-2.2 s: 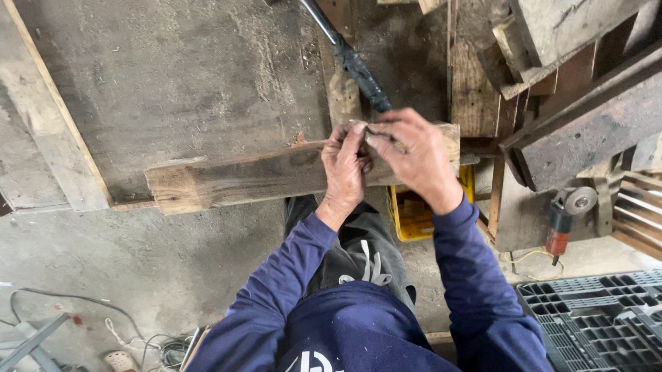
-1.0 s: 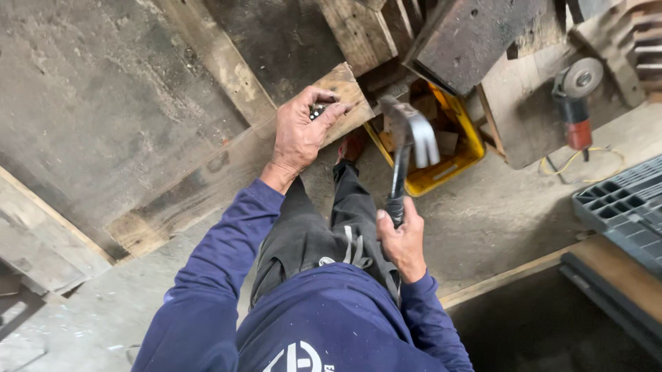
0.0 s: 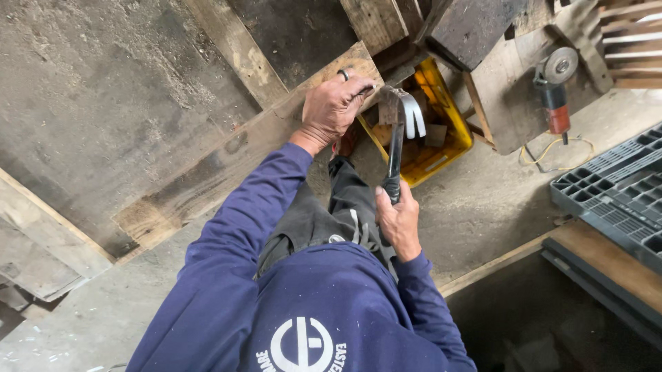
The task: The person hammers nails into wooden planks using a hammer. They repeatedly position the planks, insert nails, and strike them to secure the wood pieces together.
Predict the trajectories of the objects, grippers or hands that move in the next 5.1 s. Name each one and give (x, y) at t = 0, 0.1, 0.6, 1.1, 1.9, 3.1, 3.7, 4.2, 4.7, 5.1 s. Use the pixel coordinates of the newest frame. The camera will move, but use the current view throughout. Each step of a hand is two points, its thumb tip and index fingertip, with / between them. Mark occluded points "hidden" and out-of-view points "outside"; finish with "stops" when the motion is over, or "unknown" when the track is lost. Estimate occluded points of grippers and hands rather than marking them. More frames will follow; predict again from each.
claw hammer with black handle: (396, 147) (404, 150) (430, 156) (428, 163) (407, 152) (614, 261) (569, 267) (524, 240) (407, 156) (427, 159)
long weathered wooden plank: (252, 151) (252, 151) (252, 151) (274, 157) (268, 145) (265, 153) (262, 157) (255, 158) (265, 171) (265, 171)
bunch of nails: (358, 95) (360, 92) hidden hidden (339, 78) (336, 79) (331, 79) (327, 78) (333, 89) (349, 118)
left hand: (368, 93)/(373, 83) (367, 93)/(372, 85) (369, 95)/(372, 88) (365, 92)/(377, 73) (364, 72)/(355, 55) (349, 66)/(341, 53) (349, 70)/(349, 59) (336, 70)/(335, 66) (339, 70)/(339, 71) (344, 89)/(355, 98)
right hand: (378, 189)/(383, 189) (383, 196)/(387, 195) (399, 203)/(403, 203) (407, 207)/(408, 213) (389, 193)/(392, 199) (522, 251)/(509, 207) (439, 201)/(442, 196) (415, 199)/(422, 193) (401, 187)/(406, 192) (408, 197)/(411, 201)

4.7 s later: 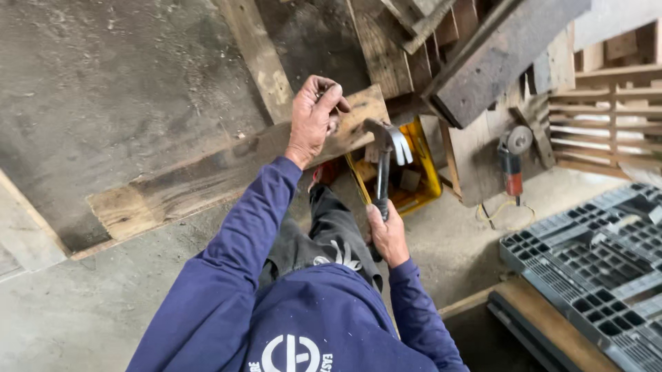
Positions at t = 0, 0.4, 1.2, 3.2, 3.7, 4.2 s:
claw hammer with black handle: (384, 174) (401, 178) (392, 174) (590, 227) (623, 238) (395, 164)
long weathered wooden plank: (243, 165) (243, 165) (243, 165) (236, 181) stops
bunch of nails: (327, 101) (337, 129) (340, 140) hidden hidden hidden
left hand: (336, 85)/(335, 87) (338, 103)/(346, 113) (342, 118)/(353, 123) (307, 99)/(312, 107) (307, 93)/(312, 103) (308, 91)/(311, 97)
right hand: (373, 204)/(377, 210) (379, 214)/(381, 218) (381, 208)/(383, 215) (511, 207)/(501, 188) (540, 238)/(521, 189) (383, 187)/(384, 188)

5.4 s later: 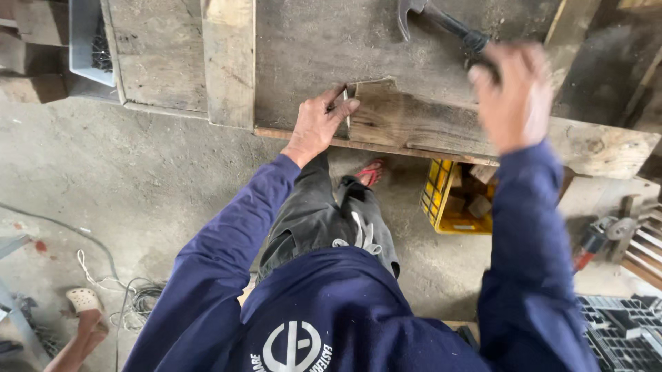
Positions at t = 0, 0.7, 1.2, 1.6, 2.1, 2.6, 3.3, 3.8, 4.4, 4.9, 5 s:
claw hammer with black handle: (453, 27) (498, 46) stops
long weathered wooden plank: (494, 130) (500, 131) (496, 128) (499, 131) (526, 129) (513, 127) (522, 121) (495, 120) (480, 112) stops
orange-brown wooden block: hidden (492, 154) (492, 154) (492, 154) (492, 154) (492, 154) (443, 70) (444, 43) stops
grey weathered wooden block: (372, 83) (372, 83) (378, 149) (377, 117) (376, 70) (364, 96) (359, 91) (359, 91) hidden hidden hidden
left hand: (356, 103)/(343, 85) (355, 124)/(345, 114) (350, 124)/(346, 118) (357, 129)/(344, 110) (364, 134)/(356, 116) (366, 132)/(355, 114) (355, 124)/(351, 111) (353, 120)/(346, 111) (353, 119)/(348, 113) (351, 118)/(346, 118) (354, 117)/(347, 112)
right hand: (473, 79)/(489, 61) (362, 116)/(387, 87) (364, 144)/(385, 126) (363, 129)/(361, 105) (351, 83)/(375, 42) (369, 134)/(376, 112) (437, 107)/(490, 99) (394, 118)/(412, 94) (376, 131)/(372, 115) (386, 124)/(368, 117) (385, 121)/(367, 111)

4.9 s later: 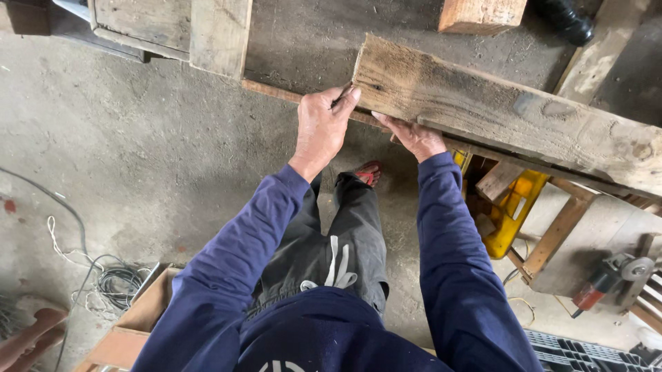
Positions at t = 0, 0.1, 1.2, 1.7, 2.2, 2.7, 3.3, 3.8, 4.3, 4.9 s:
long weathered wooden plank: (512, 117) (510, 114) (509, 118) (510, 120) (517, 122) (512, 123) (501, 127) (494, 122) (496, 121) (485, 121)
grey weathered wooden block: hidden hidden (358, 68) (357, 76) (355, 83) (354, 90) (351, 104) (348, 105) (347, 97) (351, 83)
left hand: (357, 93)/(351, 95) (359, 88)/(353, 85) (360, 97)/(353, 91) (358, 96)/(351, 89) (357, 98)/(348, 102) (349, 135)/(366, 43) (345, 132)/(374, 42) (342, 124)/(370, 44) (345, 131)/(366, 42) (356, 125)/(355, 121)
right hand: (396, 123)/(378, 110) (396, 120)/(378, 104) (383, 123)/(383, 96) (383, 124)/(375, 105) (385, 120)/(384, 92) (400, 121)/(381, 111) (401, 128)/(385, 115) (394, 133)/(376, 125) (390, 135)/(377, 122) (398, 134)/(403, 108)

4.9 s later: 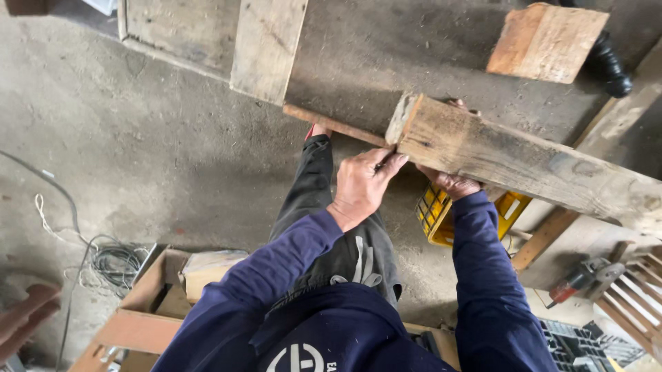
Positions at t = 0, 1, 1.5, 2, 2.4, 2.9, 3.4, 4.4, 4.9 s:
claw hammer with black handle: (600, 50) outside (480, 203) (432, 199) (428, 197) (425, 199) (439, 202) (459, 212) outside
long weathered wooden plank: (530, 167) (591, 175) stops
bunch of nails: hidden (457, 135) (427, 135) (421, 122) (411, 118) (388, 123) hidden hidden hidden
left hand: (402, 160)/(397, 153) (451, 116)/(465, 97) (429, 108)/(449, 112) (437, 85)/(444, 110) (424, 69)/(445, 104) (399, 87)/(407, 98) (459, 113)/(444, 114) (445, 120)/(455, 106) (411, 31)/(411, 38)
right hand: (423, 152)/(432, 129) (621, 20)/(642, 12) (440, 238)/(441, 232) (381, 231)/(379, 235) (383, 226)/(383, 231) (387, 225)/(387, 224) (398, 229)/(396, 229) (411, 243)/(407, 242) (467, 331)/(475, 298)

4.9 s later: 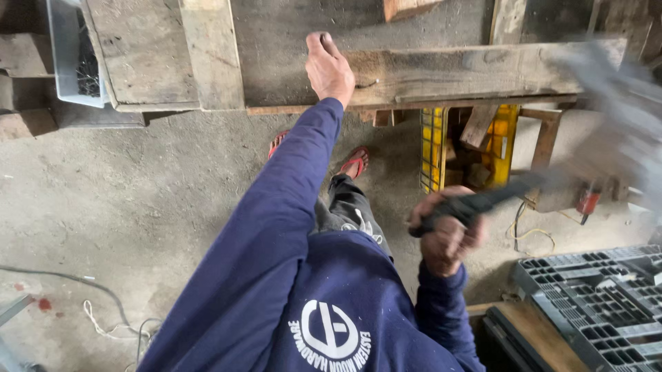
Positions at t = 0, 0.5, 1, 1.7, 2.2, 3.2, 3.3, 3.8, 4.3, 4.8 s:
claw hammer with black handle: (528, 184) (541, 164) (469, 146) (390, 138) (384, 136) (390, 135) (395, 131) (411, 117) (466, 121) (550, 198)
bunch of nails: hidden hidden (325, 51) (293, 90) (323, 114) hidden hidden hidden hidden hidden
left hand: (324, 36)/(328, 41) (327, 37)/(326, 41) (333, 45)/(324, 45) (285, 80)/(293, 75) (328, 90)/(330, 93) (368, 65)/(363, 64) (368, 64)/(366, 59) (357, 57)/(358, 50) (320, 37)/(318, 42) (322, 44)/(319, 49)
right hand: (448, 219)/(447, 196) (463, 200)/(448, 182) (413, 189)/(417, 179) (378, 168)/(379, 176) (371, 169)/(372, 177) (378, 172)/(381, 181) (382, 173)/(383, 179) (394, 166)/(395, 170) (411, 164)/(402, 155) (485, 190)/(465, 162)

